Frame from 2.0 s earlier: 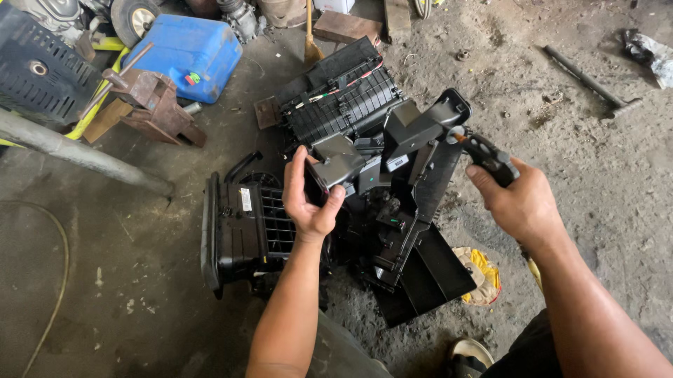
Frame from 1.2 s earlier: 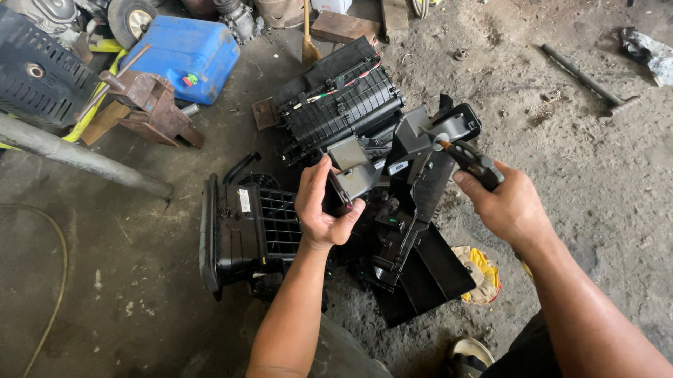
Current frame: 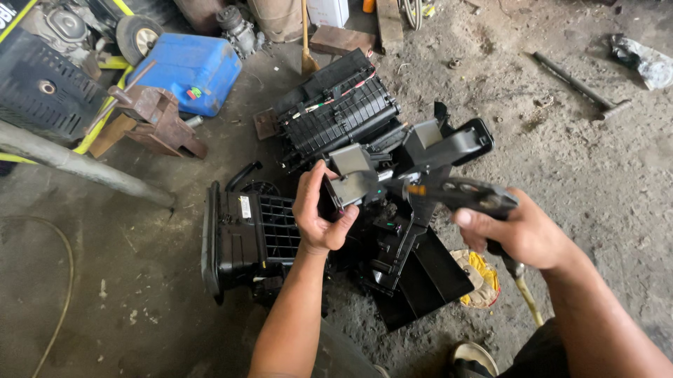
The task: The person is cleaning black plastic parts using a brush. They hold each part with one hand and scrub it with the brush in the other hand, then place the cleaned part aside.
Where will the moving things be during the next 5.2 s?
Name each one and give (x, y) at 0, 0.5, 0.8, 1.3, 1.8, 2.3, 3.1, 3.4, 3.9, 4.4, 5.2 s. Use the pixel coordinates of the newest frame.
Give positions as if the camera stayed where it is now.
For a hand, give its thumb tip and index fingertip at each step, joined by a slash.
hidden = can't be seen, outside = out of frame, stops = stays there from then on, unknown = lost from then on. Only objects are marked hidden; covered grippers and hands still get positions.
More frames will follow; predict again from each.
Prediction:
black plastic air duct housing: (393, 168) (389, 174) (394, 175) (389, 179) (390, 181) (382, 174) (387, 168) (398, 168) (388, 147) (359, 131) (328, 128)
black air blow gun with brass nozzle and hose: (463, 195) (460, 205) (462, 186) (456, 187) (449, 188) (444, 194) (423, 213) (394, 242) (396, 234) (400, 237) (430, 202)
left hand: (354, 205)/(321, 162) (365, 213)/(336, 180) (363, 217)/(335, 180) (367, 220)/(344, 182) (344, 213)/(318, 175) (327, 199)/(301, 165) (283, 174)/(277, 170) (291, 169)/(295, 167) (288, 171)/(305, 167) (263, 180)/(285, 170) (245, 185)/(269, 174)
right hand: (459, 218)/(465, 234) (457, 229)/(478, 254) (451, 204)/(472, 233) (446, 206)/(465, 232) (440, 205)/(465, 232) (433, 211)/(447, 211) (410, 233)/(419, 227) (387, 263)/(399, 256) (390, 253)/(402, 234) (390, 257)/(401, 246) (417, 216)/(432, 214)

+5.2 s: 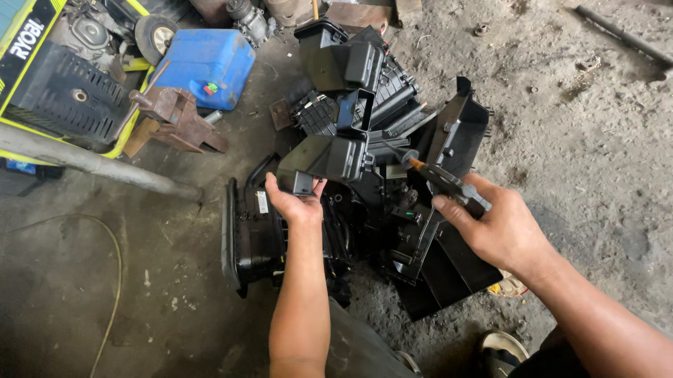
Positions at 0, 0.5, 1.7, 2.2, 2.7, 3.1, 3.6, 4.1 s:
black plastic air duct housing: (345, 111) (343, 111) (330, 125) (331, 132) (337, 134) (336, 140) (342, 148) (321, 147)
black air blow gun with brass nozzle and hose: (450, 186) (434, 203) (477, 159) (462, 168) (484, 159) (489, 151) (468, 180) (478, 176)
left hand: (267, 175)/(290, 162) (264, 176)/(287, 162) (268, 173)/(286, 157) (265, 173)/(284, 158) (264, 172)/(282, 158) (263, 174)/(282, 158) (257, 175)/(271, 162) (239, 182)/(253, 168)
right hand: (434, 202)/(454, 197) (423, 221)/(445, 201) (457, 175)/(468, 174) (447, 187)/(454, 178) (462, 177)/(465, 163) (466, 169)/(475, 166) (449, 199)/(463, 196) (459, 198)/(464, 186)

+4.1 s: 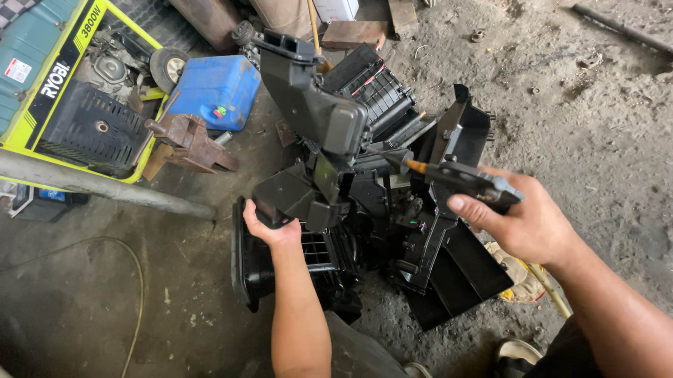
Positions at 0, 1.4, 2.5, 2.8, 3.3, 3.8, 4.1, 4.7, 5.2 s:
black plastic air duct housing: (324, 163) (352, 197) (365, 213) (392, 255) (385, 255) (417, 213) (319, 166) (279, 176) (299, 174)
black air blow gun with brass nozzle and hose: (471, 182) (483, 166) (503, 130) (476, 144) (480, 154) (452, 163) (488, 182) (431, 248) (443, 222)
left hand: (248, 202)/(261, 188) (256, 203)/(273, 181) (267, 202)/(282, 173) (300, 192)/(328, 175) (302, 178)/(324, 182) (443, 233)/(413, 163) (352, 208)/(331, 172) (334, 196)/(303, 165) (338, 198)/(302, 172)
right hand: (452, 205)/(460, 192) (458, 187)/(462, 176) (496, 146)/(476, 154) (497, 157)/(460, 142) (473, 209)/(459, 144) (437, 199)/(442, 147) (483, 205)/(480, 167) (433, 279)/(421, 237) (436, 246)/(440, 216)

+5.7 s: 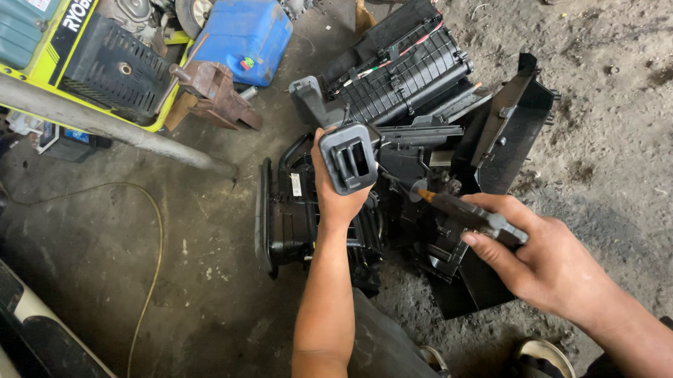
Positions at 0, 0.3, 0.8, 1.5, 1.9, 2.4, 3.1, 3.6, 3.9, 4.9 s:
black plastic air duct housing: (336, 136) (336, 137) (340, 135) (342, 134) (334, 135) (327, 137) (345, 154) (385, 167) (400, 173) (405, 181)
black air blow gun with brass nozzle and hose: (473, 216) (455, 231) (439, 251) (476, 227) (488, 223) (450, 235) (457, 222) (449, 236) (456, 222) (498, 192)
left hand: (376, 165)/(324, 129) (378, 165)/(321, 130) (378, 166)/(327, 131) (377, 169)/(343, 140) (375, 164)/(328, 133) (359, 164)/(336, 158) (331, 173)/(282, 137) (318, 173)/(327, 143) (333, 164)/(346, 156) (351, 171)/(342, 137)
right hand: (465, 242)/(472, 205) (446, 253)/(449, 210) (440, 277)/(436, 231) (469, 259)/(474, 209) (477, 249)/(480, 206) (444, 256)/(442, 219) (446, 241)/(455, 213) (438, 257)/(433, 219) (444, 245)/(446, 212) (484, 212)/(495, 180)

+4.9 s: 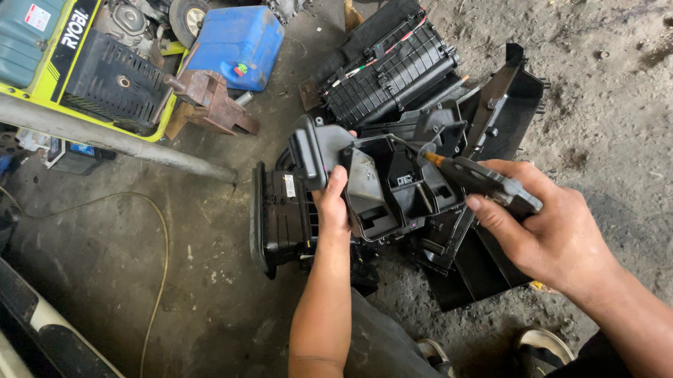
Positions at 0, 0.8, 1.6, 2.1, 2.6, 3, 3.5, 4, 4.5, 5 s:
black plastic air duct housing: (397, 176) (389, 176) (399, 185) (398, 187) (393, 181) (382, 175) (379, 169) (378, 170) (364, 161) (355, 166)
black air blow gun with brass nozzle and hose: (486, 183) (452, 211) (453, 223) (442, 242) (458, 231) (475, 221) (486, 191) (474, 212) (487, 197) (492, 189)
left hand: (342, 169)/(333, 136) (326, 174)/(321, 134) (331, 182)/(345, 133) (343, 189)/(346, 132) (340, 185)/(341, 130) (318, 177)/(320, 130) (309, 175)/(311, 133) (302, 180)/(302, 132) (280, 171)/(297, 132) (273, 180)/(289, 140)
right hand: (473, 204)/(483, 171) (441, 233)/(448, 200) (448, 250)/(435, 219) (437, 267)/(427, 234) (451, 258)/(446, 228) (465, 247)/(455, 220) (472, 214)/(477, 190) (465, 235)/(462, 211) (476, 221)/(482, 198) (474, 210)/(483, 181)

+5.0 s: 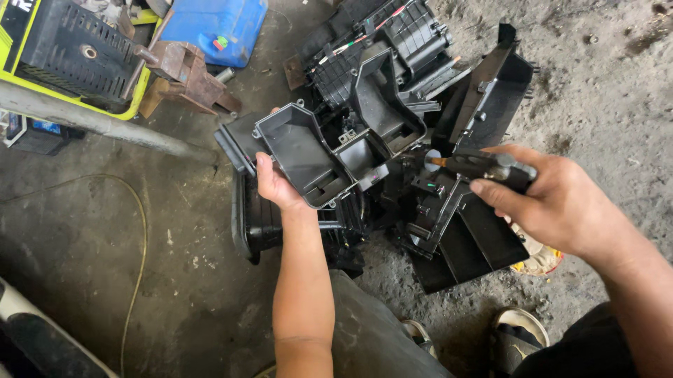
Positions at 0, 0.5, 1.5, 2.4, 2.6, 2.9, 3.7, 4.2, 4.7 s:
black plastic air duct housing: (347, 144) (397, 128) (344, 138) (350, 154) (351, 157) (358, 157) (351, 156) (344, 162) (350, 168)
black air blow gun with brass nozzle and hose: (488, 168) (407, 155) (501, 158) (481, 147) (466, 148) (472, 141) (468, 139) (505, 117) (517, 118)
left hand: (259, 157)/(276, 115) (389, 71)/(391, 38) (259, 153)/(277, 108) (255, 161)/(280, 114) (256, 165)/(281, 118) (262, 161)/(291, 115) (257, 164)/(280, 118) (251, 164)/(273, 117) (261, 172)/(264, 113)
right hand: (470, 189)/(479, 161) (403, 182)/(399, 143) (473, 175)/(491, 151) (462, 166)/(469, 146) (454, 168)/(460, 142) (451, 162)/(458, 131) (450, 157)/(463, 129) (480, 137)/(494, 116) (488, 137)/(495, 123)

